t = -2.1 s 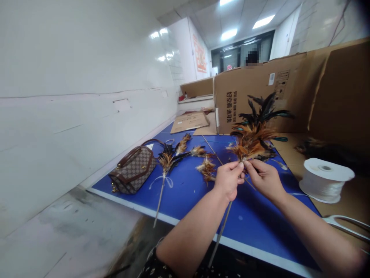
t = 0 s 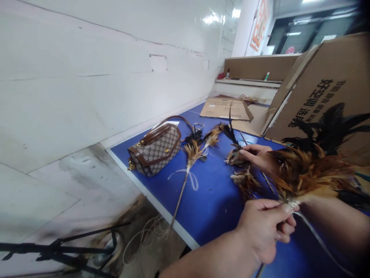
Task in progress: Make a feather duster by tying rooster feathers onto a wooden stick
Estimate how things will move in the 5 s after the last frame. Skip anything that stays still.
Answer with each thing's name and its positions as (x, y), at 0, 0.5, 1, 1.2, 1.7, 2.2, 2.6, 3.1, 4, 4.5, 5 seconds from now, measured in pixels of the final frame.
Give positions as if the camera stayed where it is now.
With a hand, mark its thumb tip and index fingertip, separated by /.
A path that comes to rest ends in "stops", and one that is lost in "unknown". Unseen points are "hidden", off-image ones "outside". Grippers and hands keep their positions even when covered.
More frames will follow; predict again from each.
feather duster on wooden stick: (294, 201) (298, 202) (286, 193) (284, 195) (283, 196) (296, 207) (297, 209) (298, 209) (307, 220) (302, 215) (289, 207)
bunch of black feathers: (231, 136) (200, 164) stops
dark feather tuft: hidden (230, 159) (284, 164) (326, 168) (320, 180) (306, 184) (311, 186) (313, 184) hidden hidden hidden
black and brown feather tuft: hidden hidden hidden hidden hidden hidden hidden hidden (256, 176) (238, 167) hidden
left hand: (300, 207)/(302, 210) (304, 208)/(305, 212) (293, 205)/(289, 203) (290, 205)/(287, 203) (295, 211)/(285, 210) (308, 226)/(296, 221) (296, 223)/(294, 218) (311, 225)/(295, 220) (321, 228)/(301, 237) (313, 222)/(298, 235) (301, 217)/(300, 215)
right hand: (239, 152)/(237, 150) (227, 159)/(225, 161) (282, 169)/(282, 167) (323, 188)/(317, 182) (319, 218)/(312, 208) (306, 217)/(300, 215) (308, 219)/(302, 216) (311, 221)/(304, 217) (293, 187)/(296, 187) (237, 164)/(236, 165) unknown

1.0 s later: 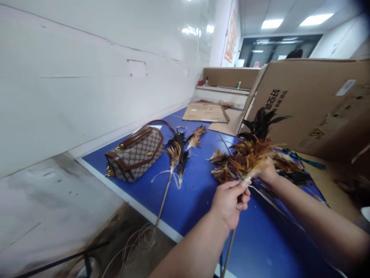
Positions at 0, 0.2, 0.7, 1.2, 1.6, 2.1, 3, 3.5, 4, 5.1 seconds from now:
feather duster on wooden stick: (248, 176) (247, 178) (247, 179) (255, 186) (256, 188) (257, 187) (260, 193) (257, 189) (250, 186) (264, 193)
dark feather tuft: (249, 155) (275, 154) (267, 162) (261, 167) (264, 168) (265, 166) hidden hidden hidden hidden
black and brown feather tuft: hidden hidden hidden hidden hidden hidden (226, 165) (214, 161) hidden (298, 183)
left hand: (251, 183)/(251, 184) (250, 184)/(250, 185) (254, 189)/(249, 190) (263, 198)/(257, 197) (256, 198)/(255, 195) (264, 196)/(256, 196) (267, 195)/(259, 207) (262, 192)/(256, 206) (256, 191)/(258, 192) (271, 201)/(264, 204)
right hand: (249, 160)/(249, 158) (274, 170)/(271, 166) (267, 189)/(265, 184) (261, 191)/(259, 192) (262, 193)/(261, 192) (264, 193)/(262, 193) (257, 172)/(259, 173) (216, 160)/(215, 161) unknown

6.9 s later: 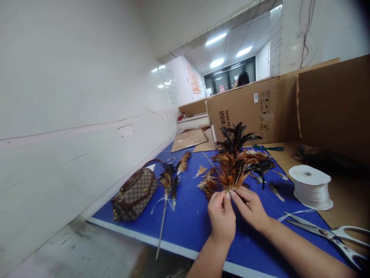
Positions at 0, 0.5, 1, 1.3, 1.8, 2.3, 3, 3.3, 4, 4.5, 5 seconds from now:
feather duster on wooden stick: (228, 185) (222, 190) (221, 190) (223, 191) (224, 193) (224, 193) (222, 192) (223, 192) (224, 194) (224, 195) (219, 191)
left hand: (229, 194)/(234, 202) (223, 194)/(225, 203) (222, 194)/(222, 199) (224, 195)/(224, 201) (225, 196)/(225, 205) (226, 195)/(226, 206) (225, 194)/(224, 203) (225, 196)/(224, 202) (226, 199)/(227, 205) (225, 199)/(227, 206) (221, 193)/(223, 199)

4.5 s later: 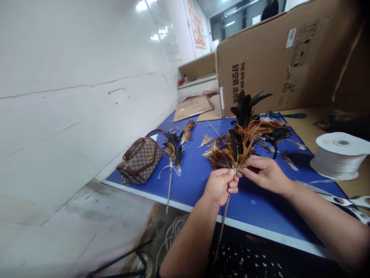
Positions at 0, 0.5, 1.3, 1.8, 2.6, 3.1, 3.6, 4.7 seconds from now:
feather duster on wooden stick: (236, 165) (231, 161) (246, 149) (250, 150) (243, 154) (246, 153) (246, 155) (254, 146)
left hand: (239, 170)/(239, 176) (235, 164)/(235, 169) (242, 158)/(250, 163) (252, 163)/(258, 158) (242, 169)/(245, 156) (245, 167)/(247, 155) (245, 158)/(249, 168) (257, 150)/(252, 162)
right hand: (241, 169)/(244, 175) (240, 166)/(241, 170) (249, 158)/(246, 160) (253, 154)/(254, 161) (243, 159)/(245, 167) (247, 155)/(252, 165) (246, 159)/(250, 167) (258, 151)/(257, 159)

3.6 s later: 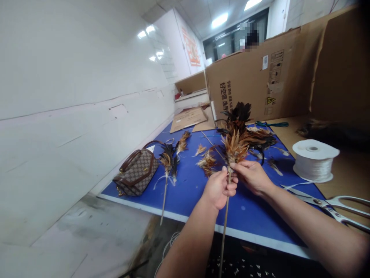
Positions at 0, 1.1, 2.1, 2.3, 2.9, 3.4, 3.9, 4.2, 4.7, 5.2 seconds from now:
feather duster on wooden stick: (231, 162) (235, 154) (239, 157) (239, 158) (237, 158) (239, 157) (239, 158) (238, 156) (240, 158) (244, 150)
left hand: (229, 165)/(234, 174) (236, 157)/(235, 169) (239, 169)/(240, 175) (242, 173)/(243, 179) (243, 174)/(240, 177) (245, 171)/(235, 176) (246, 181)/(246, 184) (249, 180)/(243, 183) (250, 174)/(243, 180) unknown
right hand: (231, 166)/(235, 173) (237, 158)/(239, 165) (237, 158)/(237, 164) (238, 160)/(234, 166) (239, 160)/(240, 168) (238, 162)/(245, 169) (240, 161)/(241, 167) (241, 159)/(245, 168) (240, 160)/(240, 164) (243, 153)/(243, 156)

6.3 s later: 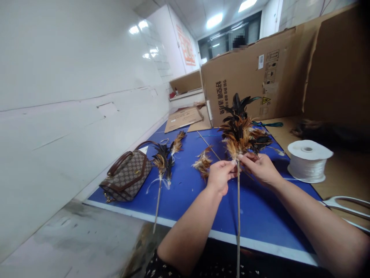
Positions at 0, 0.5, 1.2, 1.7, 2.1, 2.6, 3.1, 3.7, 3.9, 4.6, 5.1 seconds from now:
feather duster on wooden stick: (238, 156) (237, 157) (238, 159) (238, 157) (240, 158) (241, 156) (240, 157) (240, 156) (238, 157) (235, 160) (233, 162)
small brown feather: hidden hidden hidden hidden hidden hidden (200, 157) (217, 144) (235, 153) (226, 151) (229, 154)
left hand: (238, 161)/(237, 165) (240, 162)/(238, 166) (242, 164)/(236, 169) (238, 164)/(237, 169) (240, 167)/(241, 171) (212, 160)/(214, 162) (196, 155)/(197, 155) (211, 155)/(211, 156) (236, 163)/(233, 166) (236, 166)/(234, 168) (232, 163)/(228, 169)
right hand: (239, 157)/(242, 165) (238, 159)/(240, 167) (238, 159)/(242, 168) (238, 158)/(244, 169) (237, 158)/(248, 169) (238, 156)/(244, 167) (236, 157)/(244, 168) (237, 155)/(243, 167) (237, 157)/(243, 169) (233, 159)/(238, 170) (232, 161)/(235, 172)

